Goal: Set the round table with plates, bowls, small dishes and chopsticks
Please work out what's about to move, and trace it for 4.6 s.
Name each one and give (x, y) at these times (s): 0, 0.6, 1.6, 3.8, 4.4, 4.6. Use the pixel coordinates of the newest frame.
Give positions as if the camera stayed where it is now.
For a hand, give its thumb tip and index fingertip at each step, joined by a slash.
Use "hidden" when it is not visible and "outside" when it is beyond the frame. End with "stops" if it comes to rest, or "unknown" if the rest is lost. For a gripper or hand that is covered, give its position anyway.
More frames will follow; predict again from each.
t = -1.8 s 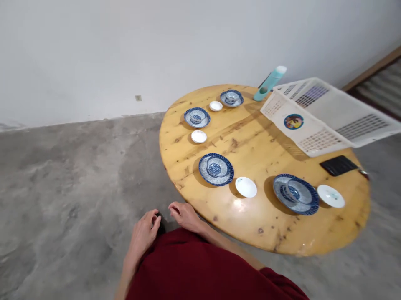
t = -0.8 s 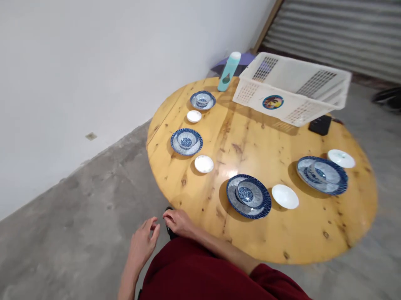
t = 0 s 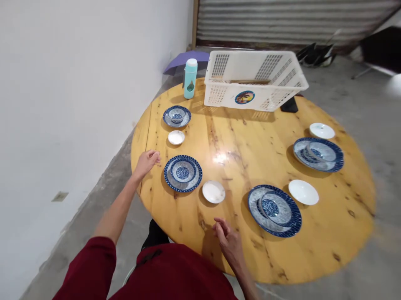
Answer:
blue-and-white patterned bowl: (177, 115) (178, 116) (188, 165) outside (292, 273) (293, 237)
left hand: (158, 153)/(159, 158) (168, 114)/(168, 120) (173, 154)/(174, 158) outside (295, 267)/(282, 261) (296, 232)/(284, 222)
right hand: (216, 224)/(213, 221) (182, 228)/(185, 232) (191, 164)/(195, 165) outside outside (339, 267)/(334, 275)

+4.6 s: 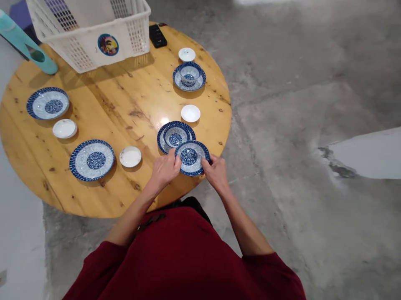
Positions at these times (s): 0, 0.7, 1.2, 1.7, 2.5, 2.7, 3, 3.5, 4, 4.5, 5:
blue-and-white patterned bowl: (192, 157) (177, 133) (175, 136) (175, 136) (227, 160) (267, 158) (282, 150) (266, 108) (227, 65) (194, 57) (188, 69)
left hand: (177, 156)/(175, 154) (166, 135)/(162, 133) (165, 137)/(161, 135) (168, 135)/(168, 135) (217, 157)/(216, 152) (258, 155)/(253, 151) (276, 149)/(270, 146) (260, 103)/(252, 109) (217, 69)/(213, 77) (189, 63)/(187, 71) (186, 71)/(176, 76)
right hand: (203, 160)/(203, 166) (188, 132)/(186, 135) (186, 134)/(184, 130) (183, 136)/(179, 136) (236, 159)/(229, 161) (278, 157)/(268, 159) (292, 149)/(281, 152) (274, 104)/(266, 109) (235, 61)/(235, 65) (201, 52)/(201, 56) (192, 64)/(189, 68)

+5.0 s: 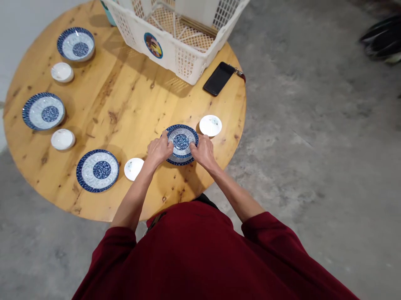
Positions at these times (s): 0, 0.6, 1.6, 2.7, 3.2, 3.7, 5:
blue-and-white patterned bowl: (182, 141) (179, 141) (195, 164) (303, 175) (321, 140) (317, 47) (138, 21)
left hand: (170, 143)/(166, 134) (174, 141)/(167, 138) (192, 165)/(184, 153) (310, 178)/(303, 160) (345, 137)/(328, 126) (332, 45)/(312, 40) (142, 19)/(137, 23)
right hand: (191, 142)/(191, 139) (185, 139)/(188, 140) (209, 169)/(198, 153) (313, 181)/(293, 165) (326, 144)/(303, 138) (328, 48)/(302, 53) (151, 21)/(145, 17)

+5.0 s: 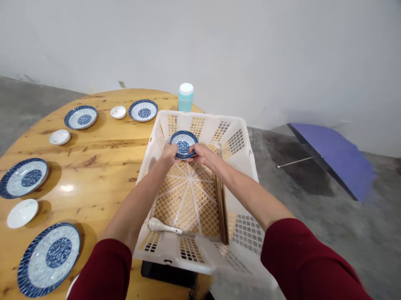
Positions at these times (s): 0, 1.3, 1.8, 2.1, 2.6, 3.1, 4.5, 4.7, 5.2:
blue-and-white patterned bowl: (184, 143) (177, 137) (176, 137) (181, 141) stops
right hand: (188, 154)/(188, 147) (181, 146)/(180, 142) (179, 143)/(179, 143) (186, 139)/(189, 143) (263, 184)/(266, 179) outside outside outside outside

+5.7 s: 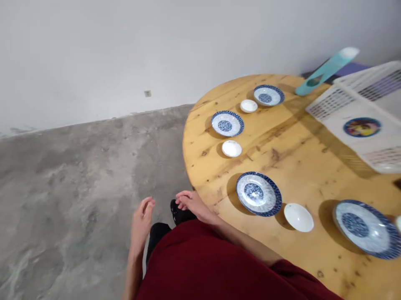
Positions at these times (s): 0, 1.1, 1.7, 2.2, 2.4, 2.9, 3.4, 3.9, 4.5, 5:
blue-and-white patterned plate: (268, 95) (268, 95) (268, 95) (268, 95) (268, 95) (275, 84) (245, 101) (225, 122) (228, 124) (228, 124)
left hand: (153, 203)/(154, 201) (168, 127)/(171, 132) (200, 92)/(199, 99) (247, 78)/(242, 82) (258, 79)/(252, 84) (261, 78)/(262, 80) (241, 84)/(236, 86) (227, 102)/(221, 100) (230, 104)/(223, 103) (231, 104)/(224, 103)
right hand: (180, 201)/(176, 199) (172, 144)/(173, 144) (196, 121)/(196, 123) (201, 114)/(199, 122) (199, 117)/(197, 125) (204, 118)/(201, 124) (233, 106)/(229, 113) (222, 122)/(219, 126) (223, 127)/(226, 133) (224, 126)/(228, 134)

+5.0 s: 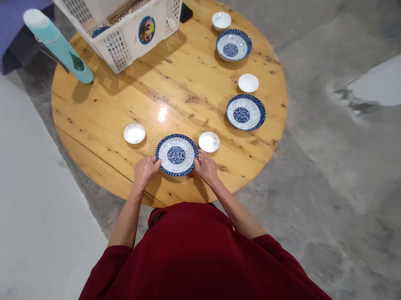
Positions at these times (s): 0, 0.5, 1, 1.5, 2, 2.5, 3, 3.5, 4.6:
blue-and-white patterned plate: (177, 155) (176, 155) (199, 169) (227, 190) (243, 192) (310, 186) (302, 148) (273, 115) (243, 112)
left hand: (160, 160)/(156, 169) (161, 153)/(159, 160) (183, 168)/(179, 176) (211, 182)/(205, 188) (228, 184)/(221, 192) (292, 180)/(289, 188) (286, 146)/(287, 155) (256, 117)/(254, 123) (236, 118)/(231, 122)
right hand: (195, 159)/(198, 152) (194, 158)/(191, 159) (218, 172)/(218, 174) (250, 202)/(244, 204) (269, 205)/(262, 207) (342, 194)/(331, 197) (333, 150)/(322, 154) (301, 110)/(295, 116) (260, 103)/(253, 99)

